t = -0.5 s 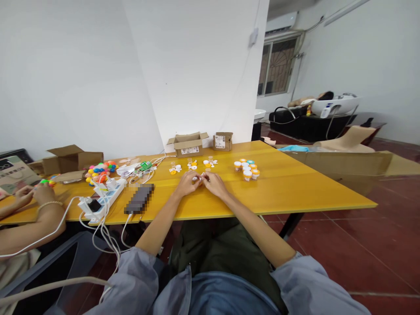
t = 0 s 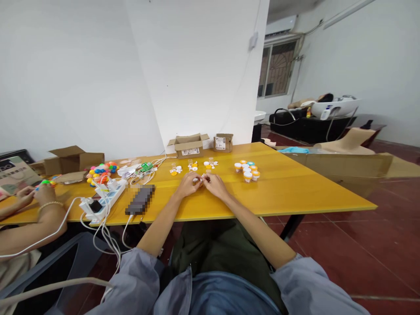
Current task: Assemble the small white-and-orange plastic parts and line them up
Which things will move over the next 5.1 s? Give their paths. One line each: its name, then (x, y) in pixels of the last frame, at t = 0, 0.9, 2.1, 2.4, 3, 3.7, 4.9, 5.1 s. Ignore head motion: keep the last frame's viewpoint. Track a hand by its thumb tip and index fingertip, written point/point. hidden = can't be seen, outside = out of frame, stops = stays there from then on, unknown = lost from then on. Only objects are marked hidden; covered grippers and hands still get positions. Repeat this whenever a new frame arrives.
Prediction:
small white-and-orange plastic parts: (200, 179) (201, 179) (206, 181) stops
left hand: (201, 182)/(202, 182) (202, 182)/(202, 182) (204, 184)/(205, 186) (203, 184)/(206, 185) (206, 188)/(210, 187) (204, 188)/(209, 189) (204, 184)/(205, 178) (204, 185)/(205, 178)
right hand: (203, 181)/(200, 183) (204, 181)/(201, 183) (208, 183)/(205, 186) (209, 182)/(205, 185) (212, 178)/(208, 180) (211, 180)/(205, 180) (212, 179)/(205, 177) (211, 177)/(204, 173)

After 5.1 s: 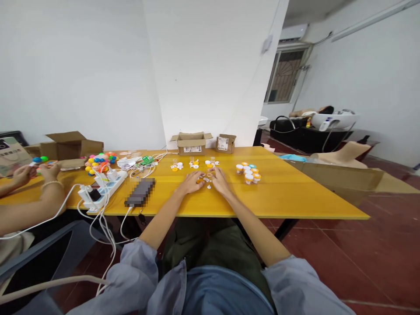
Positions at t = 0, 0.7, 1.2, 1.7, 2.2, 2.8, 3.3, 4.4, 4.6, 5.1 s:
small white-and-orange plastic parts: (207, 180) (201, 177) (199, 177) (199, 176) (209, 174) hidden hidden (228, 162) stops
small white-and-orange plastic toy: hidden hidden hidden hidden hidden hidden hidden (242, 167) (248, 168) (214, 168)
left hand: (203, 182)/(205, 176) (200, 177)/(203, 172) (191, 170)/(196, 169) (192, 170)/(196, 170) (192, 170)/(195, 172) (193, 172)/(196, 176) (194, 174)/(196, 177) (198, 174)/(200, 179) (198, 175)/(200, 179) (201, 177)/(202, 174)
right hand: (211, 175)/(205, 171) (200, 176)/(200, 171) (192, 182)/(197, 178) (195, 178)/(197, 176) (207, 174)/(209, 172) (224, 166)/(227, 165) (222, 161)/(225, 160) (238, 167)/(240, 167) (243, 170)/(245, 170) (206, 171)/(213, 172)

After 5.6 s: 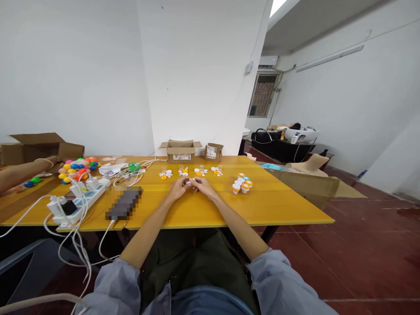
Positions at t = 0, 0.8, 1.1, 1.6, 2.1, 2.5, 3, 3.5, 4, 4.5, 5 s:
left hand: (191, 184)/(192, 182) (192, 180)/(190, 184) (192, 181)/(189, 185) (193, 182)/(191, 183) (193, 182)/(189, 185) (194, 182)/(190, 185) (192, 181)/(189, 184) (192, 181)/(187, 186) (193, 182)/(189, 185) (192, 182)/(190, 184) (192, 181)/(185, 188)
right hand: (186, 180)/(190, 185) (186, 189)/(188, 186) stops

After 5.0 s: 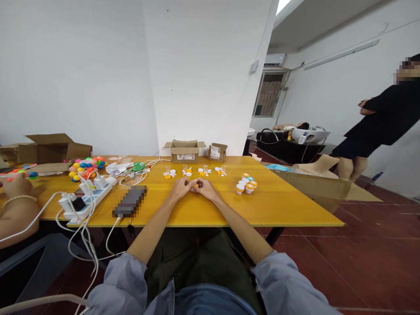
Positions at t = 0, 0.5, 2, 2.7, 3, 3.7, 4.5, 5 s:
right hand: (189, 191)/(192, 186) (189, 190)/(192, 185) (189, 189)/(191, 185) (189, 190)/(189, 187) (192, 187)/(192, 183) (194, 184)/(193, 180) (194, 181)/(193, 185) (195, 180)/(196, 187)

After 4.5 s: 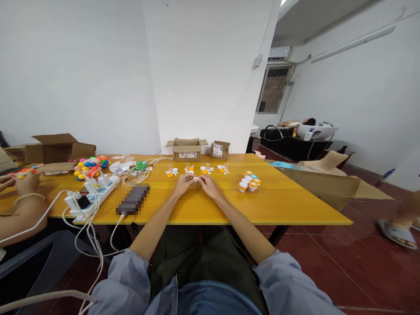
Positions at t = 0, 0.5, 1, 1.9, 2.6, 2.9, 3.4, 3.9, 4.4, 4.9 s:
left hand: (200, 181)/(197, 179) (201, 184)/(198, 181) (197, 182)/(198, 181) (187, 185)/(190, 184) (197, 180)/(195, 179) (198, 181)/(196, 180) (198, 180)/(198, 179) (189, 181)/(191, 181) (189, 181)/(190, 181) (186, 183)/(191, 179)
right hand: (196, 179)/(195, 183) (197, 178)/(198, 185) (198, 176)/(198, 185) (194, 181)/(194, 182) (194, 180)/(196, 181) (195, 180)/(196, 185) (196, 178)/(197, 186) (195, 181)/(196, 185) (193, 188)/(191, 188) (192, 187)/(190, 187)

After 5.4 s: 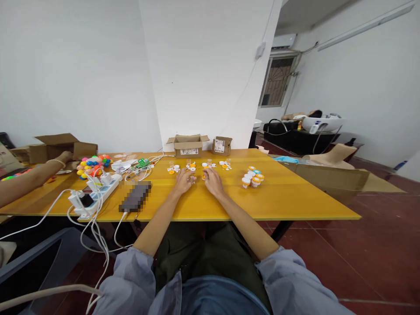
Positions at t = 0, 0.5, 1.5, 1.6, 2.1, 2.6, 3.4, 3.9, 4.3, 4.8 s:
left hand: (193, 179)/(195, 175) (193, 178)/(196, 176) (197, 185)/(198, 181) (198, 184)/(198, 181) (199, 184)/(197, 183) (200, 184)/(197, 184) (200, 184)/(199, 182) (199, 184)/(198, 183) (198, 184)/(201, 182) (200, 184)/(202, 184)
right hand: (203, 175)/(198, 173) (200, 180)/(198, 177) (196, 182)/(195, 176) (195, 182)/(195, 176) (195, 182)/(194, 177) (201, 176)/(201, 175) (198, 181)/(199, 183) stops

